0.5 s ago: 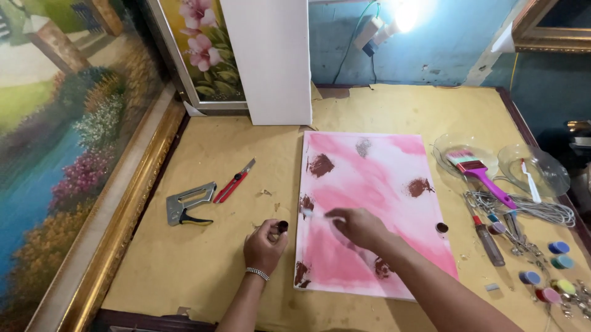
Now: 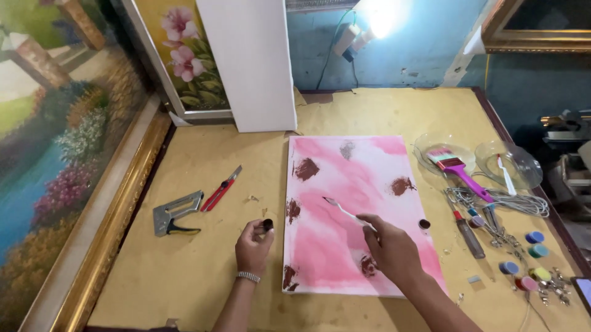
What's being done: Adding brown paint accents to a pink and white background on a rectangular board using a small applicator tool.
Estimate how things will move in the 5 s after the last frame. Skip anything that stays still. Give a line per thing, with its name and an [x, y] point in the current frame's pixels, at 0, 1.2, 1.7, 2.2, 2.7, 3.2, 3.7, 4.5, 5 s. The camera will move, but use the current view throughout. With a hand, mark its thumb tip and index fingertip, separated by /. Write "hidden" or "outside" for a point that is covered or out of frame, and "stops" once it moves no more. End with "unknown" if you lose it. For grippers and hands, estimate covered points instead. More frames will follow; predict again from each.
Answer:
white plastic paint applicator: [349, 214] [526, 171] [521, 179] stops
small brown paint pot: [266, 225] hidden [395, 238] [393, 242] [367, 245] [379, 236] [380, 230] [376, 233] [366, 235]
small round paint pot lid: [424, 224] [424, 224] [424, 224] [424, 224] [427, 220] [403, 226] [403, 228] [420, 190] [429, 173]
right hand: [369, 230]/[360, 219] [545, 177]/[548, 177] [564, 172]/[557, 184] [443, 224]/[450, 204] [429, 222]/[434, 217] [406, 236]/[404, 216] [400, 240]/[407, 223] [415, 201]/[421, 188] [420, 180]/[435, 169]

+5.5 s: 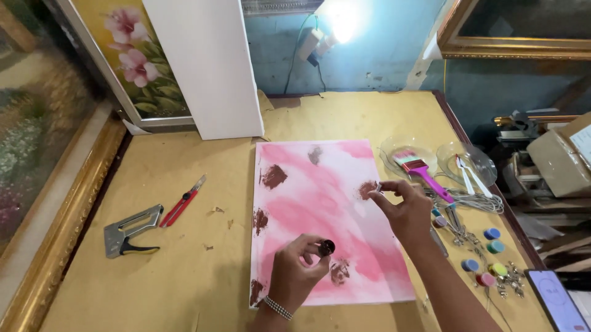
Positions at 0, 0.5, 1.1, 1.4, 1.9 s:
small brown paint pot: [326, 248] [326, 245] [337, 233] stops
small round paint pot lid: [379, 187] [382, 195] [356, 230] [355, 230] [348, 231]
left hand: [329, 253]/[326, 243] [330, 256]/[327, 243] [333, 243]/[339, 226] stops
right hand: [369, 195]/[382, 187] [375, 201]/[385, 198] [355, 245]/[358, 223] [352, 245]/[355, 222] [344, 245]/[344, 224]

